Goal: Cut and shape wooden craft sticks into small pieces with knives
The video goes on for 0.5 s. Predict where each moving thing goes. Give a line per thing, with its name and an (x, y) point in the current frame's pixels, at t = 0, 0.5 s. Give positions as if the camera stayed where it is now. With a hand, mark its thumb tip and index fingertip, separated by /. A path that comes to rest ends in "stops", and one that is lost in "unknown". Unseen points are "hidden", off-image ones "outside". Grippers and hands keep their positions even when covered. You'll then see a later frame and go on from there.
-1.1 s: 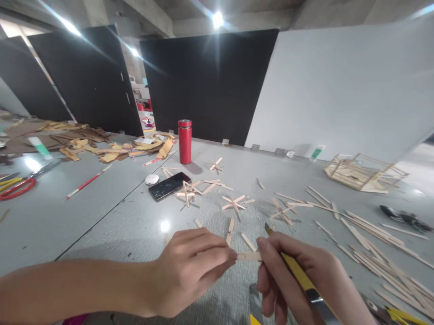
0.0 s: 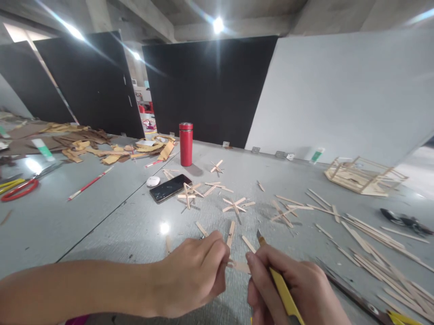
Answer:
left hand: (216, 258)/(225, 271) (221, 253)/(219, 261)

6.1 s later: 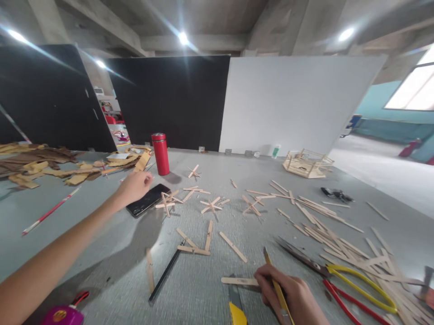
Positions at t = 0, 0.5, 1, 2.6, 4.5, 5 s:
slim gold craft knife: (278, 289) (279, 290) (279, 289) (298, 253) stops
wide yellow utility knife: (237, 310) (237, 310) (237, 310) (237, 310) (281, 260) (278, 256)
plain wooden craft stick: (233, 247) (233, 247) (233, 247) (208, 229) (191, 222) (191, 222)
notched wooden craft stick: (209, 237) (209, 237) (209, 237) (194, 220) (175, 214) (175, 214)
notched wooden craft stick: (193, 250) (193, 250) (196, 241) (184, 225) (167, 217) (167, 217)
left hand: (156, 185)/(154, 180) (187, 238)/(188, 229) (191, 240)/(192, 233) (204, 246)/(213, 236) unknown
right hand: (263, 284)/(263, 298) (258, 281)/(258, 292) (257, 281)/(257, 285) (316, 223)/(317, 226) (271, 283)/(264, 280) (272, 281)/(263, 278)

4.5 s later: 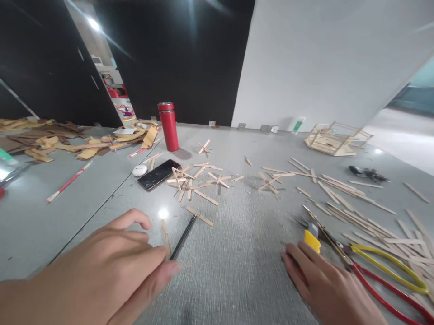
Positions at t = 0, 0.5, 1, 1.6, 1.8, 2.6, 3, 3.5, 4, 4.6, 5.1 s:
wide yellow utility knife: (311, 241) (309, 238) (310, 240) (312, 241) (314, 243) (314, 242) (313, 244) (306, 250) stops
black pen: (183, 237) (183, 237) (183, 237) (183, 237) (183, 237) (183, 237) (183, 237) (183, 237) (183, 237) (234, 207) (261, 243)
wooden craft stick with printed mark: hidden hidden hidden hidden hidden hidden hidden hidden (229, 260) (216, 256) (216, 251)
right hand: (295, 261)/(282, 256) (298, 260)/(283, 254) (289, 257)/(284, 257) (285, 254)/(285, 255) (284, 253)/(287, 259) (290, 256)/(285, 261) (289, 256)/(288, 265) (308, 256)/(288, 240) (225, 218)/(207, 219) (223, 204)/(223, 202) (220, 239)/(231, 249)

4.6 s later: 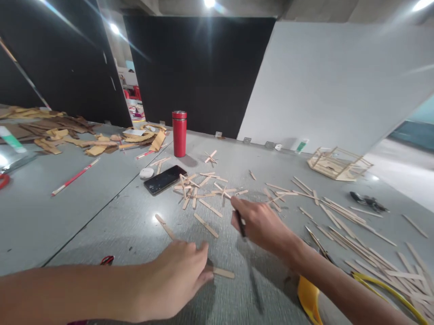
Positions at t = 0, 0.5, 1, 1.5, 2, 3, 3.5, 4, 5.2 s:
black pen: (240, 222) (264, 260) (254, 251) (254, 249) (253, 247) (253, 248) (274, 226) (276, 242) (253, 248)
wooden craft stick with printed mark: (218, 272) (218, 265) (216, 259) (218, 254) (217, 255) (217, 256) (222, 253) (221, 254) (217, 250)
left hand: (204, 272)/(200, 271) (216, 311)/(216, 277) (216, 297)/(219, 275) (215, 287)/(218, 272) (212, 299)/(217, 278) (210, 294)/(216, 275) (214, 297)/(218, 280) unknown
right hand: (228, 217)/(228, 216) (225, 254)/(235, 266) (220, 248)/(233, 265) (220, 248)/(238, 267) (220, 245)/(236, 266) (221, 246)/(239, 266) (242, 218)/(254, 245) (234, 233)/(244, 250) (221, 249)/(237, 267)

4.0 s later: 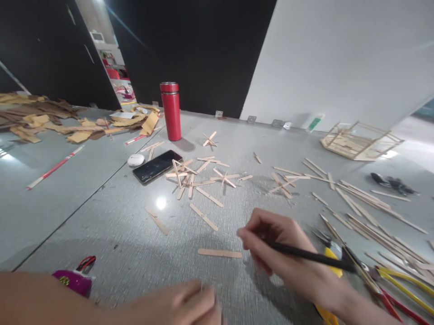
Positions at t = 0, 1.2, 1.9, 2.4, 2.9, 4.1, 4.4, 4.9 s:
black pen: (302, 254) (269, 255) (277, 236) (314, 231) (282, 244) (266, 254) stops
right hand: (237, 229)/(249, 248) (220, 244)/(240, 265) (231, 223)/(245, 253) (252, 208)/(269, 244) (231, 228)/(247, 256) (221, 241)/(237, 267) stops

